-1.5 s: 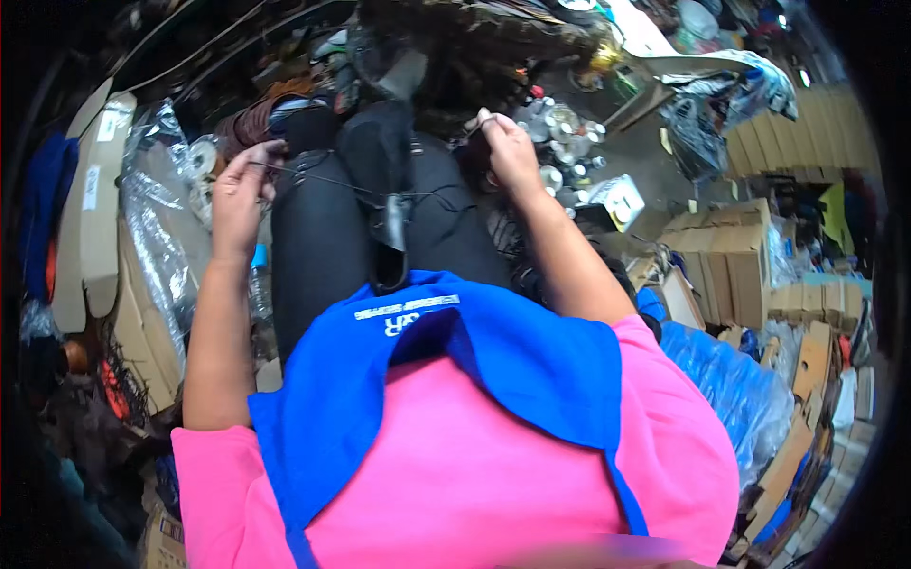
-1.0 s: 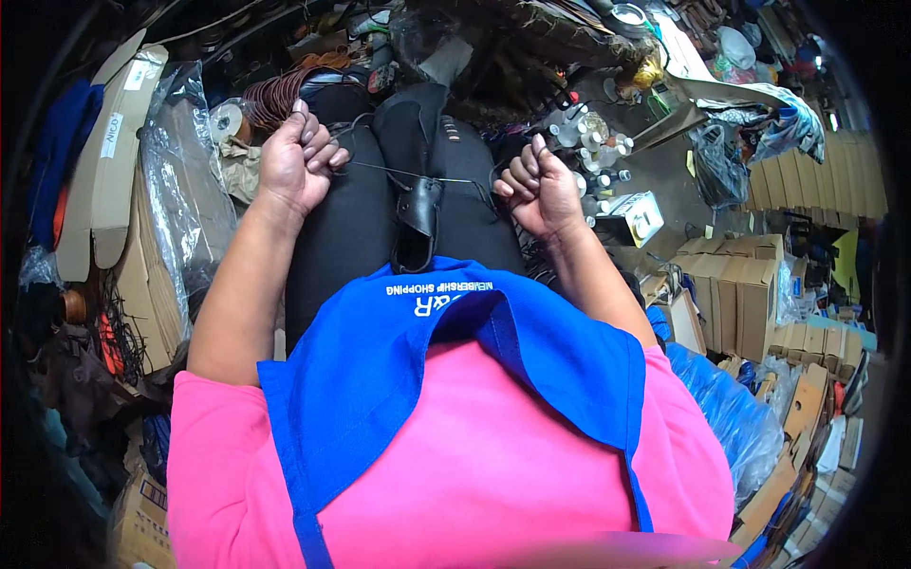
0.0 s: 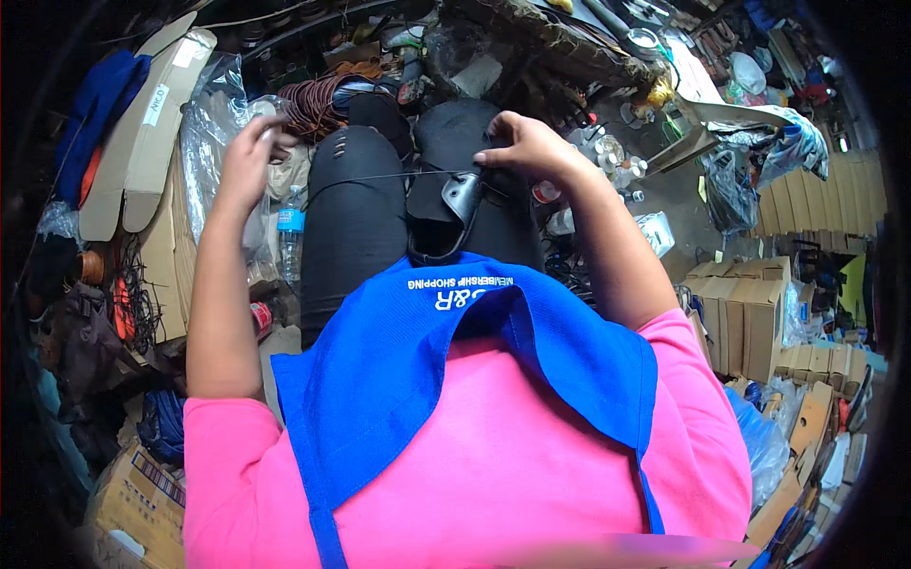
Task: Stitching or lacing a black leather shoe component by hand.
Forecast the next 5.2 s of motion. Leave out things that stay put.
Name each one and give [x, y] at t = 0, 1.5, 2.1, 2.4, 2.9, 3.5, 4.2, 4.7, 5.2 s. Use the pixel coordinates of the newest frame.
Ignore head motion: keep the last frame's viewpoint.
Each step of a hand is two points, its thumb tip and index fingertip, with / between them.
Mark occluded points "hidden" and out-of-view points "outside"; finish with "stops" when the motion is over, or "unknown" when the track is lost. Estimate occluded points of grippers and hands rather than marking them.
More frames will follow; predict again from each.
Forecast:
black leather shoe upper: [448, 178] [438, 178] [464, 191] [465, 193] [461, 167] [447, 177] [433, 185] [436, 189] [454, 191]
black stitching thread: [399, 175] [399, 175] [399, 175] [399, 175] [399, 175] [399, 175] [399, 175] [399, 175] [477, 201]
left hand: [272, 134]/[287, 122] [422, 130]/[423, 123] [407, 189]/[418, 181] [406, 189]/[411, 186] [441, 258]/[457, 189] [434, 189]/[425, 147] [411, 164]/[398, 148] [426, 189]/[426, 180] [466, 176]/[472, 154]
right hand: [479, 161]/[493, 132] [497, 176]/[493, 145] [533, 183]/[527, 171] [534, 186]/[527, 173] [518, 149]/[528, 139] [474, 171]/[490, 159] [470, 176]/[494, 173] [454, 185]/[475, 180] [490, 209]/[484, 198]

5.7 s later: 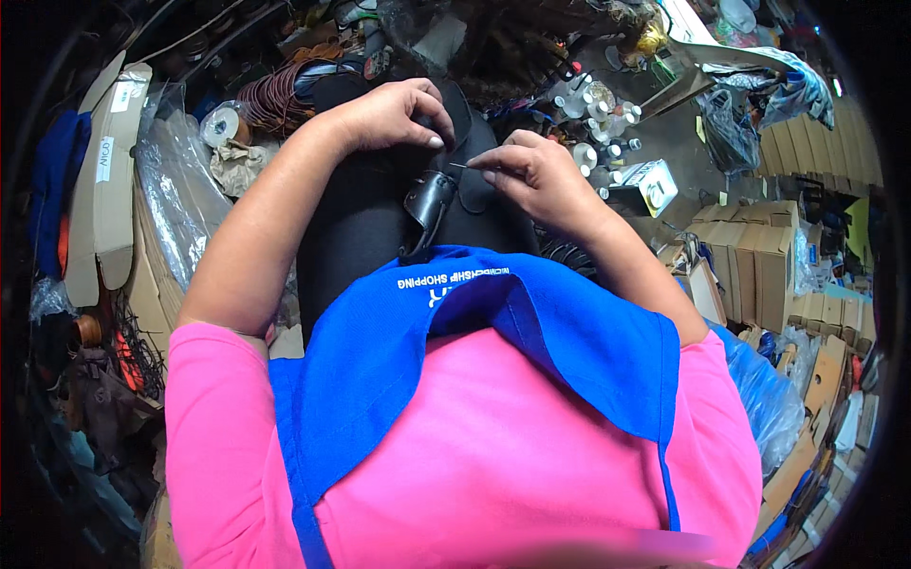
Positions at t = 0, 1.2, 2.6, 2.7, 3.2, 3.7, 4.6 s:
black stitching thread: [467, 196] [452, 188] [402, 180] [395, 180] [375, 167] [414, 172] [468, 201]
metal sewing needle: [461, 166] [452, 170] hidden hidden hidden [409, 163] [432, 166]
left hand: [435, 149]/[446, 135] [421, 164]/[453, 142] [361, 170]/[367, 137] [362, 154]/[360, 133] [205, 124]/[204, 115] [380, 176]/[387, 164] [412, 170]/[427, 163]
right hand: [493, 177]/[482, 166] [477, 179]/[470, 169] [478, 178]/[464, 166] [479, 180]/[462, 167] [484, 194]/[455, 173] [495, 177]/[461, 164] [480, 174]/[457, 163]

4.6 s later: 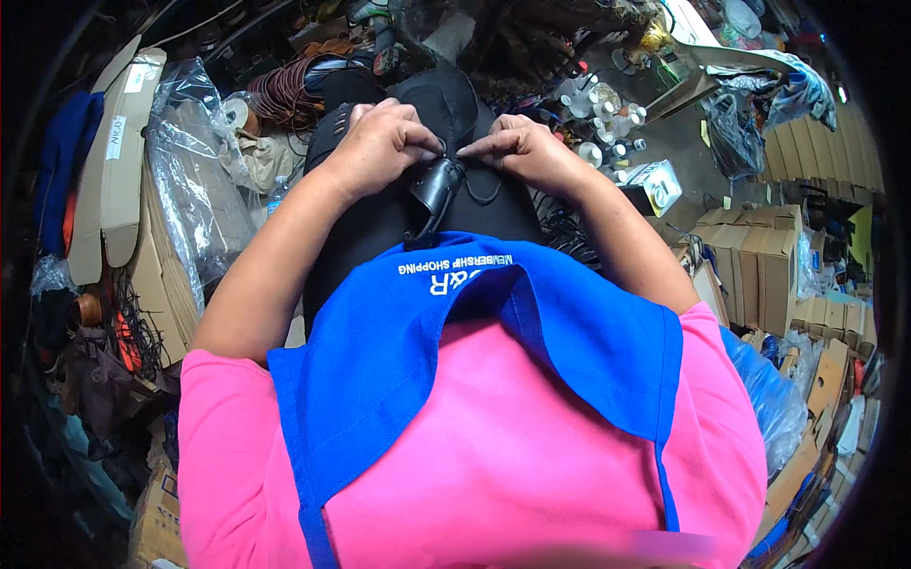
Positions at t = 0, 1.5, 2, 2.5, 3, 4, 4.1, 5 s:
black stitching thread: [477, 185] [483, 181] [488, 179] [448, 155] [430, 153] [420, 139] [423, 141] [463, 154]
metal sewing needle: [441, 154] [477, 156] [478, 154] hidden hidden hidden hidden hidden
left hand: [422, 157]/[436, 150] [420, 153]/[425, 150] [418, 154]/[429, 147] [410, 152]/[416, 152] [235, 156]/[242, 151] unknown
right hand: [488, 163]/[466, 152] [515, 167]/[515, 158] [523, 142]/[535, 139] [479, 157]/[477, 151] [581, 135]/[578, 133] [715, 237]/[717, 231] [680, 226]/[678, 213] [484, 160]/[474, 149]

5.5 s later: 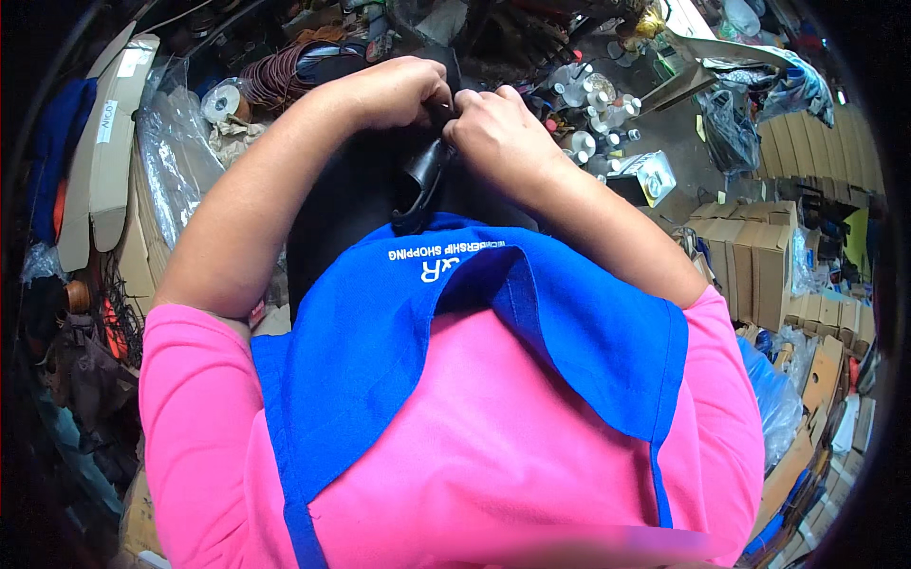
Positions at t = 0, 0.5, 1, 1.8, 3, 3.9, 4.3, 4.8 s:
black leather shoe upper: [430, 149] [422, 132] [422, 132] [422, 132] [432, 133] [436, 136] [438, 134] [430, 128]
black stitching thread: [447, 128] [428, 139] [402, 142] [424, 132] [457, 140] [461, 143] [469, 143] [425, 130]
metal sewing needle: hidden hidden [324, 76] hidden [455, 126] [454, 131] [456, 129] [431, 128]
left hand: [419, 125]/[441, 113] [383, 150]/[394, 112] [292, 48]/[334, 50] [280, 52]/[288, 71] [432, 107]/[443, 80] [424, 125]/[457, 101] [424, 127]/[459, 101] [387, 93]/[415, 71]
right hand: [469, 144]/[464, 142] [474, 134]/[478, 127] [467, 145]/[472, 122] [559, 109]/[550, 143] [491, 140]/[476, 124] [486, 144]/[465, 128] [489, 135]/[466, 125] [476, 141]/[456, 125]

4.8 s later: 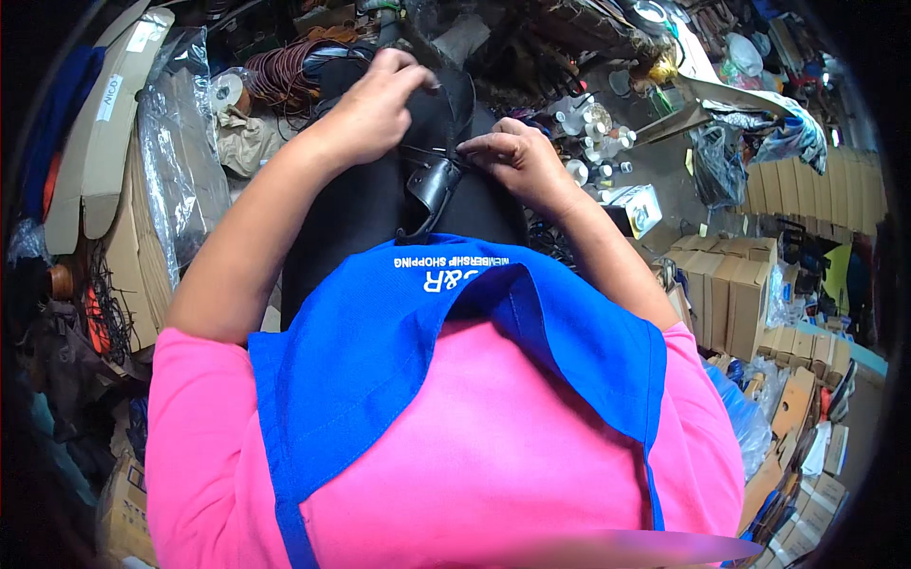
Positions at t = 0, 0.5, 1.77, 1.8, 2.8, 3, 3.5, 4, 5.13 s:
black leather shoe upper: [438, 149] [430, 150] [433, 150] [432, 150] [431, 150] [428, 147] [426, 152] [422, 151] [418, 144]
black stitching thread: [434, 151] [441, 160] [464, 164] [464, 164] [452, 159] [455, 159] [472, 158] [438, 151] [426, 152]
metal sewing needle: [440, 149] [431, 147] [440, 149] [440, 149] [458, 149] [461, 149] hidden hidden hidden
left hand: [402, 110]/[433, 91] [393, 153]/[412, 144] [401, 148]/[427, 144] [402, 148]/[428, 144] [431, 156]/[426, 146] [407, 152]/[396, 145] [419, 149]/[422, 140] [408, 151]/[415, 147] unknown
right hand: [482, 168]/[465, 149] [491, 165]/[463, 150] [484, 160]/[460, 148] [483, 161]/[460, 148] [459, 158]/[459, 151] [476, 155]/[476, 152] [502, 144]/[506, 146] [478, 156]/[474, 150] [636, 191]/[635, 181]

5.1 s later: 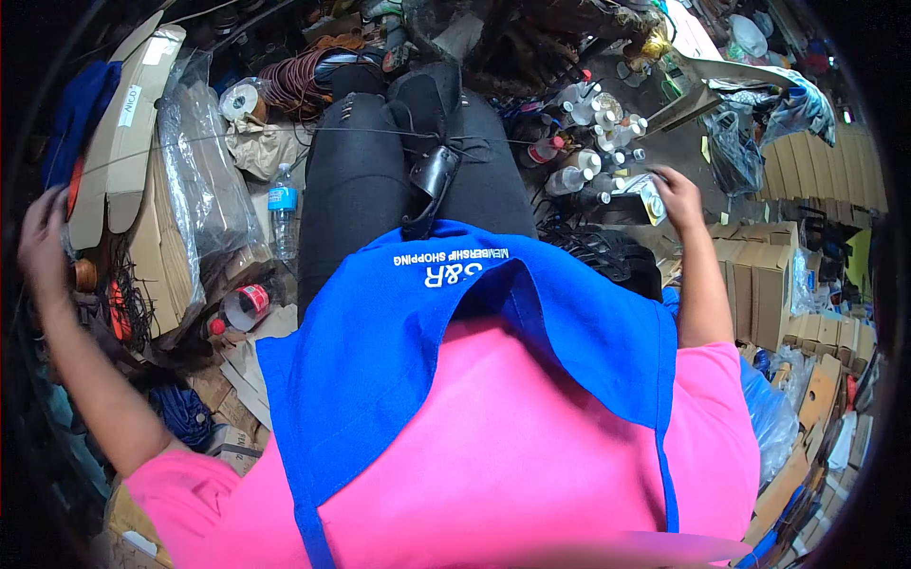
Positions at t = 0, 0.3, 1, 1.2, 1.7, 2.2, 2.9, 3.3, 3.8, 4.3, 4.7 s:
black leather shoe upper: [430, 139] [430, 139] [439, 152] [441, 152] [441, 150] [438, 157] [433, 142] [433, 142] [433, 142] [449, 134] [453, 140]
black stitching thread: [427, 137] [433, 137] [466, 137] [463, 142] [461, 147] [456, 139] [448, 139] [437, 133] [434, 140] [374, 143] [374, 143]
left hand: [56, 200]/[54, 188] [65, 205]/[60, 196] [444, 134]/[445, 116] [445, 136]/[453, 126] [437, 144]/[461, 136] [440, 127]/[454, 114] [309, 67]/[342, 72] [322, 62]/[320, 97] [273, 145]/[277, 135] [441, 204]/[437, 153] [440, 184]/[443, 155]
right hand: [651, 178]/[650, 168] [681, 225]/[684, 211] [488, 132]/[483, 122] [478, 145]/[472, 135] [488, 158]/[469, 149] [467, 140]/[466, 135] [525, 93]/[521, 99] [563, 100]/[558, 131] [573, 171]/[573, 162] [474, 115]/[483, 95] [477, 129]/[497, 106]

